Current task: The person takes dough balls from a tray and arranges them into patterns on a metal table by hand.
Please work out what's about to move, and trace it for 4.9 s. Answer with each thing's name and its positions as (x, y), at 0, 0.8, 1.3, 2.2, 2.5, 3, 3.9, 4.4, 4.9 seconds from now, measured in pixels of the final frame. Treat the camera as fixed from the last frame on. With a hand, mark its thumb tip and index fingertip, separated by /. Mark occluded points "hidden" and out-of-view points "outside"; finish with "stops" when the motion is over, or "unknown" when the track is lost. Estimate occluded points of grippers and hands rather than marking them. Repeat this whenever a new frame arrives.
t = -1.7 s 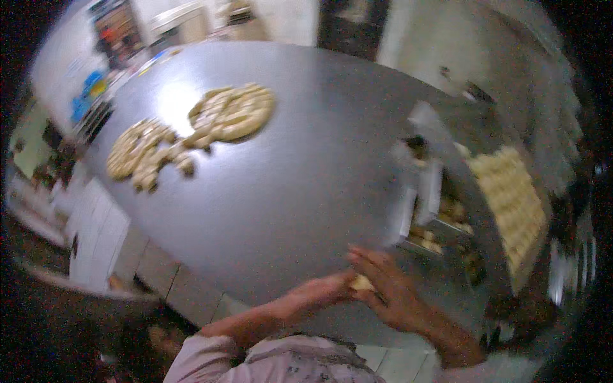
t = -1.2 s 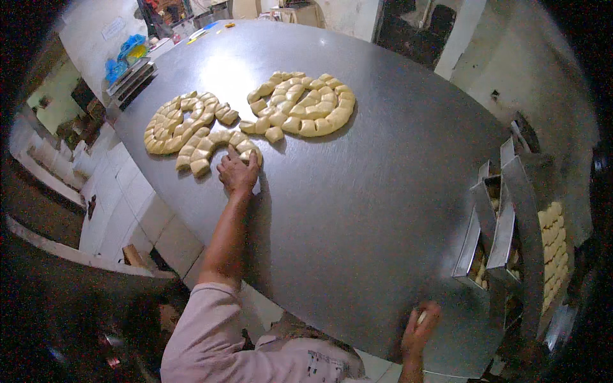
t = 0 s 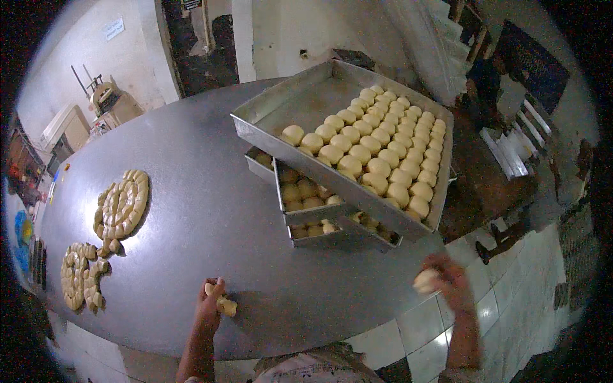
pale dough piece: (426, 281) (309, 125) (309, 125) (309, 125) (309, 125) (309, 125) hidden hidden hidden
pale dough piece: (227, 306) (252, 299) (343, 282) (408, 260) (433, 263) (326, 111) (315, 114) (309, 116) (309, 116)
pale dough piece: (211, 290) (217, 306) (195, 304) (241, 276) (247, 271) (244, 295) (297, 291) (346, 287) (350, 204)
pale dough piece: (96, 301) (96, 301) (96, 301) (96, 301) (96, 301) (96, 301) (99, 300) (133, 290) (204, 264)
pale dough piece: hidden hidden hidden hidden hidden hidden (102, 306) (131, 293) (188, 267)
left hand: (227, 287)/(221, 281) (242, 304)/(233, 292) (202, 300)/(197, 295) (248, 277)/(237, 275) (248, 279)/(241, 270) (245, 290)/(240, 293) (99, 299)/(102, 307) (111, 293)/(108, 288) (194, 268)/(191, 265)
right hand: (432, 284)/(430, 265) (266, 294)/(245, 257) (348, 261)/(355, 253) (397, 260)/(405, 251) (433, 263)/(431, 256) (334, 95)/(333, 89) (307, 289)/(309, 278) (346, 280)/(353, 278) (343, 289)/(347, 279)

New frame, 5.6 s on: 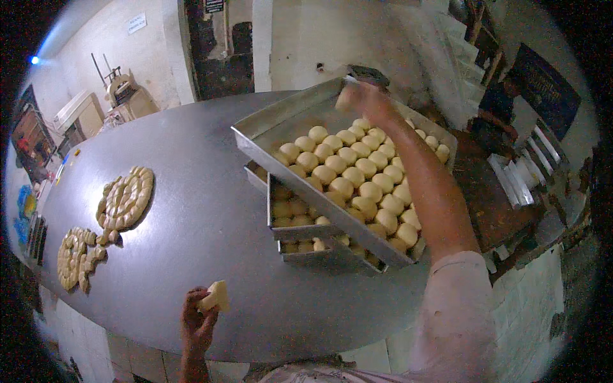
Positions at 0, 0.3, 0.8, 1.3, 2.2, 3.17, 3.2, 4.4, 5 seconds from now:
pale dough piece: (346, 100) (286, 139) hidden hidden hidden hidden hidden hidden hidden
pale dough piece: (218, 293) (210, 295) (309, 312) (358, 293) (447, 244) hidden hidden hidden hidden
pale dough piece: (206, 303) (205, 306) (173, 299) (195, 293) (209, 291) (285, 320) (289, 328) hidden (458, 63)
pale dough piece: (84, 283) (84, 283) (84, 283) (84, 283) (84, 283) (84, 283) (84, 283) (151, 276) (222, 284)
pale dough piece: hidden hidden hidden hidden hidden (72, 277) (72, 277) (146, 278) (202, 289)
left hand: (217, 309)/(207, 297) (214, 315)/(206, 301) (174, 299)/(175, 295) (191, 304)/(189, 284) (218, 294)/(208, 291) (201, 303)/(212, 297) (186, 301)/(194, 295) (152, 287)/(150, 271) (213, 294)/(203, 283)
right hand: (371, 65)/(379, 61) (320, 170)/(312, 147) (329, 298)/(333, 282) (314, 301)/(323, 299) (450, 248)/(451, 231) (283, 318)/(279, 309) (285, 326)/(282, 316) (308, 296)/(311, 287) (495, 58)/(477, 49)

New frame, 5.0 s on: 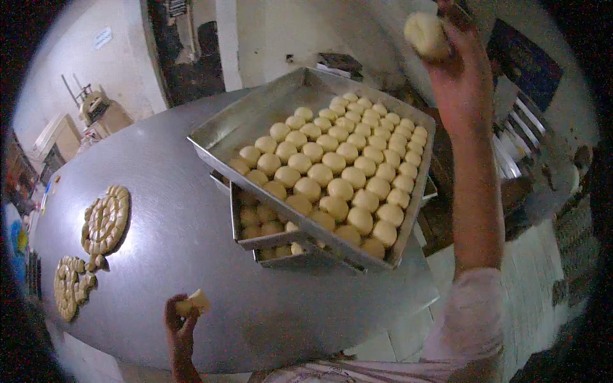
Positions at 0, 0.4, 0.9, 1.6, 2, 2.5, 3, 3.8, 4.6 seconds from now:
pale dough piece: (198, 302) (208, 315) (278, 333) hidden hidden (443, 248) (346, 58) hidden hidden
pale dough piece: (184, 306) (192, 324) (210, 327) (198, 317) (204, 303) (238, 291) (269, 302) (201, 355) (250, 300)
pale dough piece: (91, 282) (91, 282) (91, 282) (91, 282) (91, 282) (91, 282) (91, 282) (91, 282) (110, 297)
short strip of dough pieces: (73, 290) (73, 290) (73, 290) (73, 290) (73, 290) (73, 290) (73, 290) (73, 290) (97, 291)
left hand: (196, 310)/(185, 299) (204, 326)/(191, 316) (221, 324)/(218, 313) (200, 323)/(195, 307) (217, 298)/(209, 295) (244, 291)/(238, 289) (272, 297)/(262, 299) (133, 302)/(137, 297) (106, 289)/(103, 284)
right hand: (471, 26)/(447, 18) (332, 53)/(335, 50) (290, 333)/(284, 315) (320, 288)/(331, 282) (335, 293)/(341, 283) (444, 253)/(439, 240) (353, 54)/(359, 53) (269, 323)/(264, 311) (301, 284)/(307, 280)

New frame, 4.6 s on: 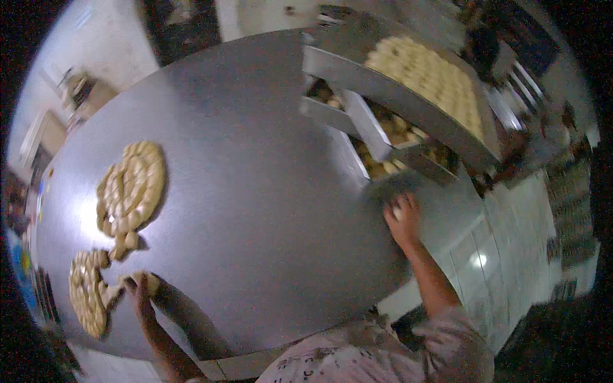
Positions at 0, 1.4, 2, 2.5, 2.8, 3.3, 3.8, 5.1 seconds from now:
pale dough piece: (397, 213) outside hidden hidden hidden hidden hidden hidden
pale dough piece: (149, 284) (352, 230) (481, 194) (444, 202) (433, 205) (455, 194) (477, 182) hidden
short strip of dough pieces: (132, 282) (333, 262) (463, 224) (323, 266) (324, 274) (364, 246) (377, 229) (319, 292)
left hand: (141, 275)/(133, 270) (318, 262)/(302, 259) (411, 246)/(415, 229) (303, 276)/(285, 258) (305, 280)/(295, 267) (337, 265)/(325, 248) (351, 241)/(340, 232) (300, 287)/(291, 287)
right hand: (390, 206)/(395, 201) outside (460, 231)/(457, 204) (410, 200)/(411, 188) (421, 201)/(429, 193) (407, 216)/(412, 207) (471, 185)/(468, 175) (429, 201)/(433, 190)

